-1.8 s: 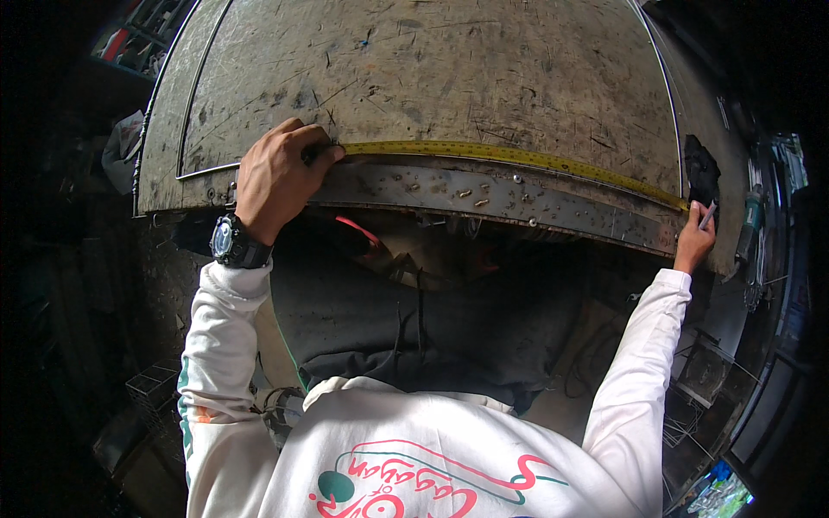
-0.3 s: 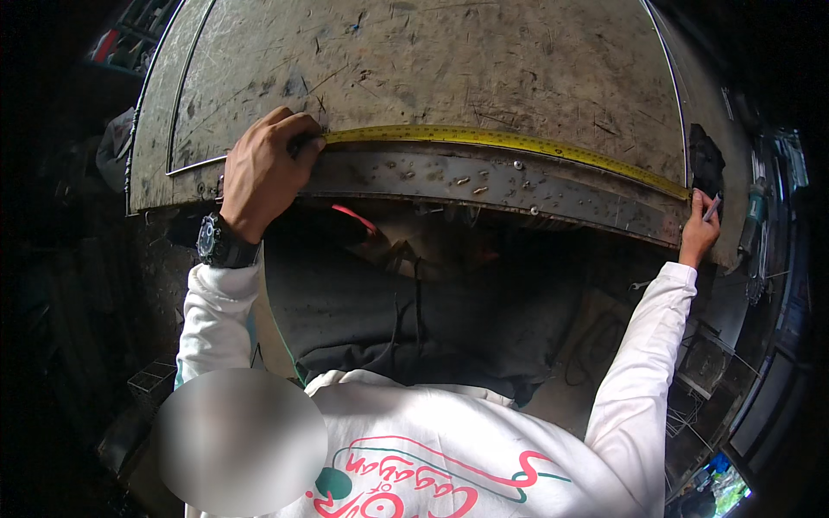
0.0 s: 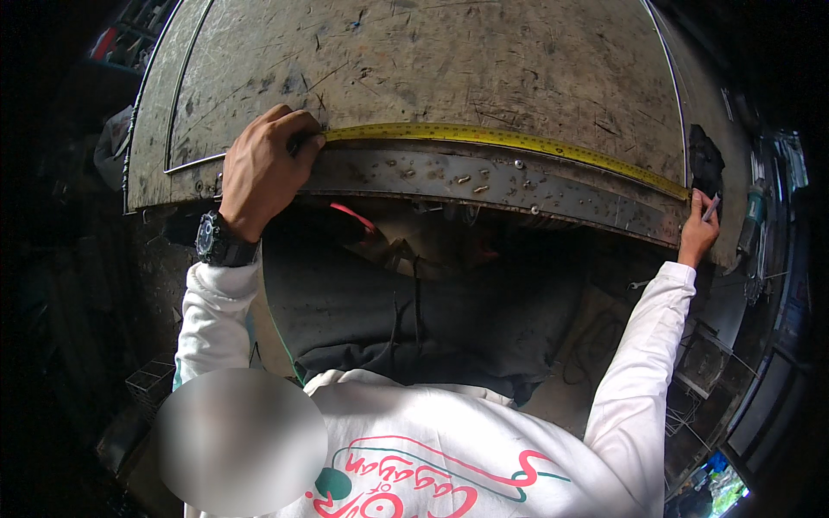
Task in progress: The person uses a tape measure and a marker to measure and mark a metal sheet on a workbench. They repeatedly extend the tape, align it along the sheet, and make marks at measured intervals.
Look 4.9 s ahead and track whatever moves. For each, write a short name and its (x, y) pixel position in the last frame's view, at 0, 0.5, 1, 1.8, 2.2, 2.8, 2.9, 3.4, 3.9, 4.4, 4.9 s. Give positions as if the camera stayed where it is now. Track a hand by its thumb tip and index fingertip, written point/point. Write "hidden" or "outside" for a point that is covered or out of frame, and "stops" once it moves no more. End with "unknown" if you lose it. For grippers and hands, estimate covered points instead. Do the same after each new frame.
yellow tape measure: (297, 142) (297, 141) (296, 139) (296, 139) (296, 140) (292, 141) (290, 142) (290, 141) (275, 147) (290, 141) (277, 132)

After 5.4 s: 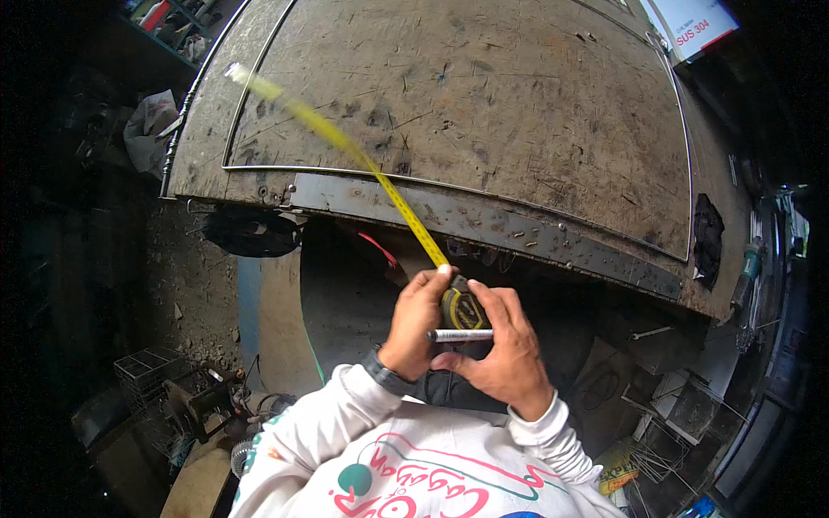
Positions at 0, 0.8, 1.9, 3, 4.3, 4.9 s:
yellow tape measure: (461, 308) (482, 310) (489, 178) (556, 229) (580, 220) (580, 228)
white marker pen: (461, 335) (503, 304) (585, 222) (562, 243) (589, 232) (583, 240)
left hand: (440, 265)/(452, 271) (423, 244)/(434, 243) (241, 189)/(228, 166) (217, 188)/(221, 173) (211, 185)/(217, 171) (204, 186)/(211, 172)
right hand: (442, 354)/(480, 287) (483, 315)/(482, 311) (581, 234)/(580, 221) (538, 259)/(564, 212) (576, 245)/(583, 207) (581, 244)/(581, 207)

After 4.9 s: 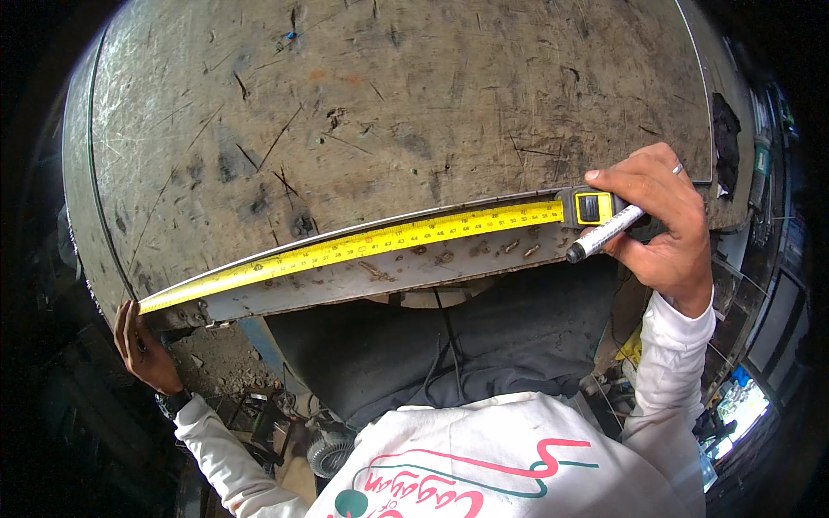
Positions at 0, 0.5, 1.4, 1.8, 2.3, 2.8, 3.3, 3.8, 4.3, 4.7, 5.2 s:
yellow tape measure: (597, 208) (592, 208) (599, 208) (605, 206) (604, 204) (604, 203) (612, 204) (608, 193) (601, 186) (608, 189) (627, 202)
white marker pen: (606, 232) (600, 234) (608, 229) (612, 228) (622, 224) (629, 218) (712, 124) (711, 152) (701, 89) (715, 140) (561, 175)
small grey marker cap: hidden hidden hidden hidden hidden hidden (714, 103) (765, 172) (701, 77) (609, 30) (609, 30)
right hand: (602, 231)/(598, 181) (602, 232)/(594, 182) (603, 232)/(604, 187) (610, 230)/(608, 184) (601, 226)/(611, 185) (597, 219)/(611, 177) (680, 150)/(665, 128) (722, 154)/(706, 126) (686, 87)/(676, 68) (703, 103)/(696, 57) (509, 195)/(480, 169)

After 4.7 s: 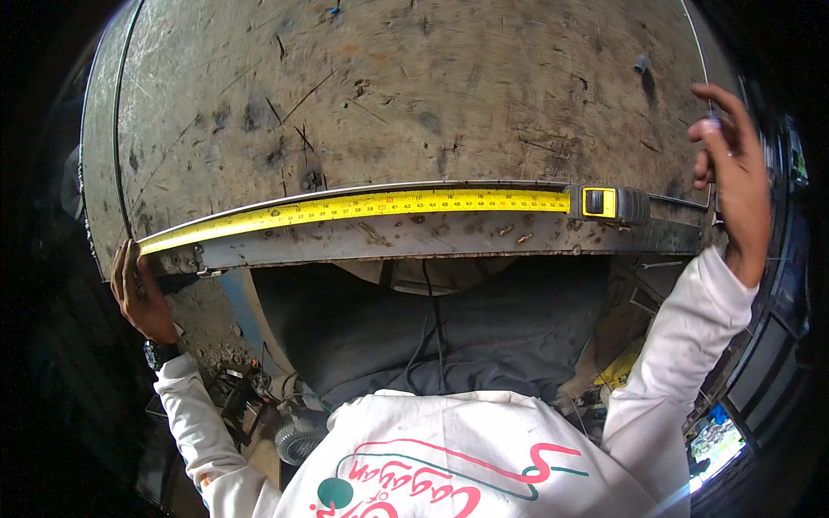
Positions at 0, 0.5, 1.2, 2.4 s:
yellow tape measure: (607, 203) (624, 217) (625, 213) (617, 216)
white marker pen: (714, 162) (564, 160) (535, 180) (559, 152)
right hand: (704, 125)/(704, 84) (516, 172)/(492, 149) (464, 194)/(465, 188) (516, 157)/(495, 115)

